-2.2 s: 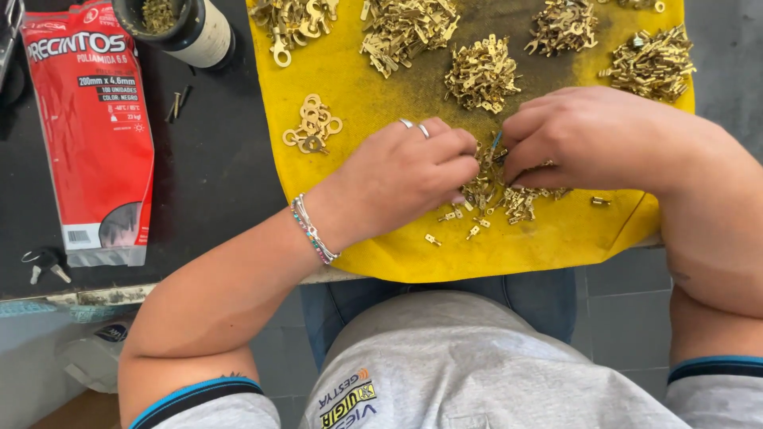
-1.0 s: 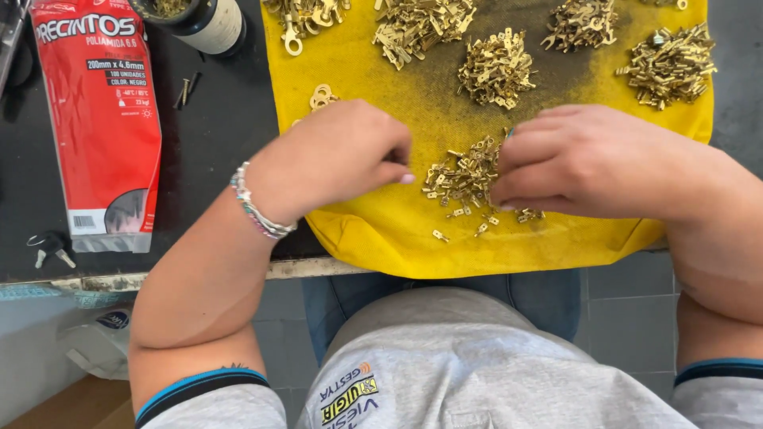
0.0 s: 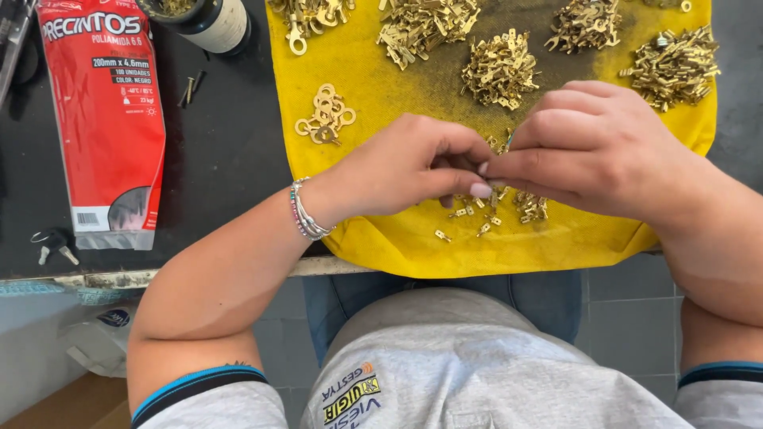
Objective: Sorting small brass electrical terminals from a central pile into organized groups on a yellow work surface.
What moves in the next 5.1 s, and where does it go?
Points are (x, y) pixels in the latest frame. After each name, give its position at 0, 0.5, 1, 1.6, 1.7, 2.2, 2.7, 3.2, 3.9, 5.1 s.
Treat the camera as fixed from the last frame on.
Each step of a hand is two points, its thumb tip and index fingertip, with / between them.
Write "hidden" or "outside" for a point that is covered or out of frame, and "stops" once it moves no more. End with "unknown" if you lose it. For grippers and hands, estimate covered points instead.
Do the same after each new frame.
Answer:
narrow brass terminal: (486, 179) (398, 167) hidden hidden hidden hidden hidden hidden hidden hidden
left hand: (486, 193)/(488, 180) (374, 183)/(395, 155) (446, 211)/(452, 176) (448, 207)/(449, 176) (448, 207)/(448, 176) (447, 202)/(445, 174) (500, 206)/(491, 188) (491, 193)/(495, 191) (470, 172)/(455, 167) (452, 167)/(437, 156)
right hand: (501, 183)/(489, 166) (507, 202)/(482, 176) (506, 204)/(516, 183) (515, 192)/(514, 178) (515, 194)/(513, 180) (523, 193)/(513, 181) (521, 187)/(504, 175) (521, 195)/(506, 179) (522, 168)/(511, 158) (497, 171)/(495, 157)

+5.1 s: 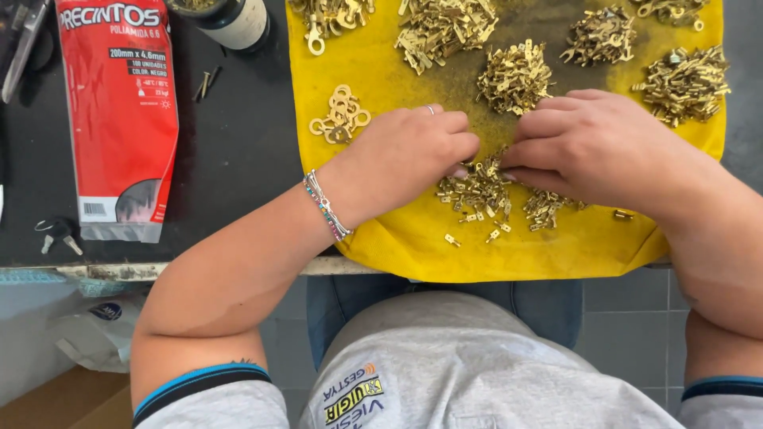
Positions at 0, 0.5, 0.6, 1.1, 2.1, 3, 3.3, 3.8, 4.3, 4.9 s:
brass spade terminal: hidden (494, 149) (496, 146) (545, 129) hidden hidden hidden hidden hidden hidden
left hand: (462, 170)/(449, 159) (484, 152)/(488, 150) (486, 150)/(489, 142) (477, 188)/(492, 143) (469, 202)/(498, 159) (466, 225)/(492, 179) (481, 185)/(498, 153) (476, 138)/(477, 140) (405, 164)/(410, 157) (403, 163)/(401, 151)
right hand: (508, 176)/(506, 162) (501, 171)/(505, 144) (502, 165)/(508, 140) (566, 126)/(568, 117) (583, 169)/(560, 146) (544, 153)/(531, 137) (529, 144)/(520, 136) (526, 140)/(522, 128) (464, 177)/(466, 165) (516, 146)/(504, 139)

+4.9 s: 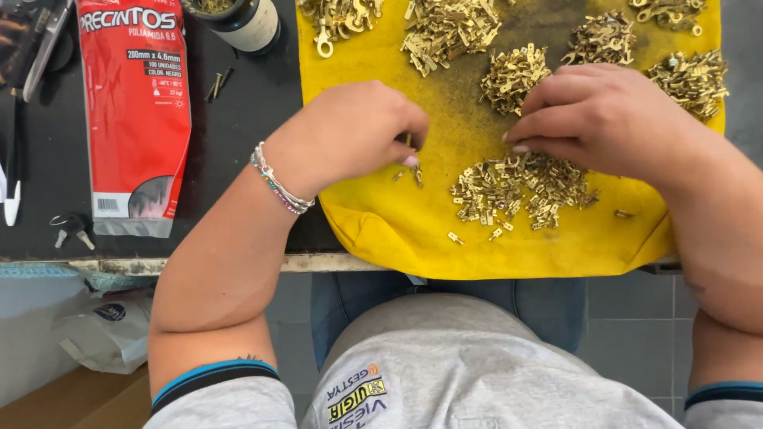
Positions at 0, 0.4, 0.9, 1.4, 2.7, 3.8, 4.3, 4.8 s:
left hand: (409, 163)/(407, 152) (458, 160)/(446, 152) (473, 169)/(473, 159) (482, 163)/(496, 155) (480, 167)/(481, 162) (429, 169)/(423, 165) (476, 186)/(471, 176) (415, 164)/(408, 147)
right hand: (520, 146)/(508, 140) (514, 152)/(507, 143) (524, 140)/(517, 133) (520, 157)/(513, 142) (500, 165)/(492, 153) (492, 166)/(488, 157) (488, 179)/(483, 168) (479, 205)/(462, 187)

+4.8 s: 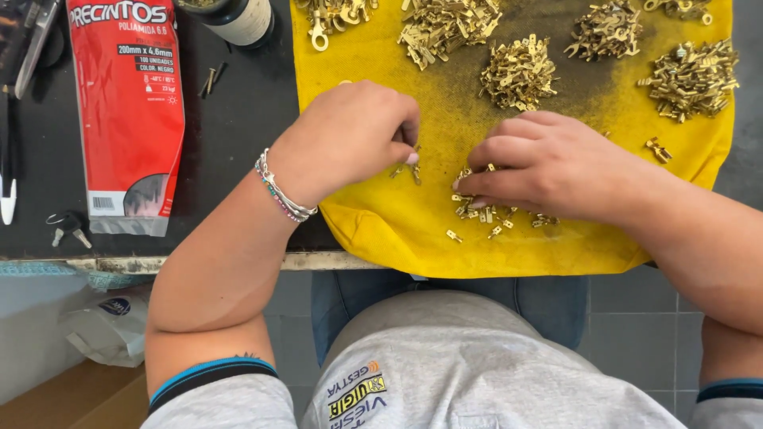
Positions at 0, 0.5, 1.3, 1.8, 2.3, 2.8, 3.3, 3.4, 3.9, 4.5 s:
left hand: (413, 162)/(407, 144) (444, 185)/(445, 180) (414, 149)/(412, 156) (473, 180)/(464, 170) (472, 168)/(462, 170) (462, 174)/(457, 160) (467, 154)/(458, 161) (461, 153)/(456, 161) (499, 177)/(479, 172) (402, 142)/(384, 154)
right hand: (479, 204)/(461, 186) (489, 199)/(482, 184) (516, 177)/(511, 155) (518, 181)/(515, 164) (523, 172)/(520, 158) (511, 178)/(513, 166) (512, 171)/(510, 161) (514, 175)/(511, 163) (512, 152)/(505, 147) (572, 133)/(561, 121)

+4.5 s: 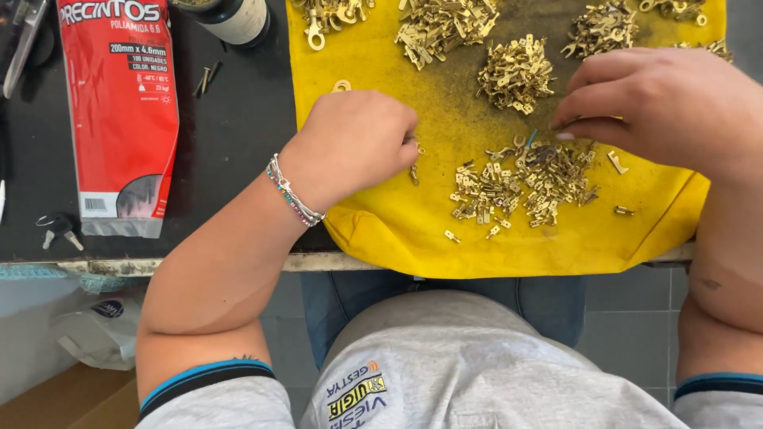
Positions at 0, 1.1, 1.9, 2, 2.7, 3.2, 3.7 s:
tarnished brass terminal: (469, 163) (469, 163) (469, 163) (469, 163) (416, 149) hidden hidden
left hand: (401, 141)/(382, 153) (455, 173)/(436, 151) (451, 182)/(435, 158) (453, 176)/(440, 155) (403, 155)/(408, 147) (425, 157)/(414, 140) (443, 158)/(437, 137)
right hand: (570, 132)/(559, 120) (567, 159)/(559, 146) (608, 40)/(610, 34) (580, 76)/(582, 63) (573, 140)/(562, 130) (572, 171)/(562, 161) (555, 175)/(551, 165)

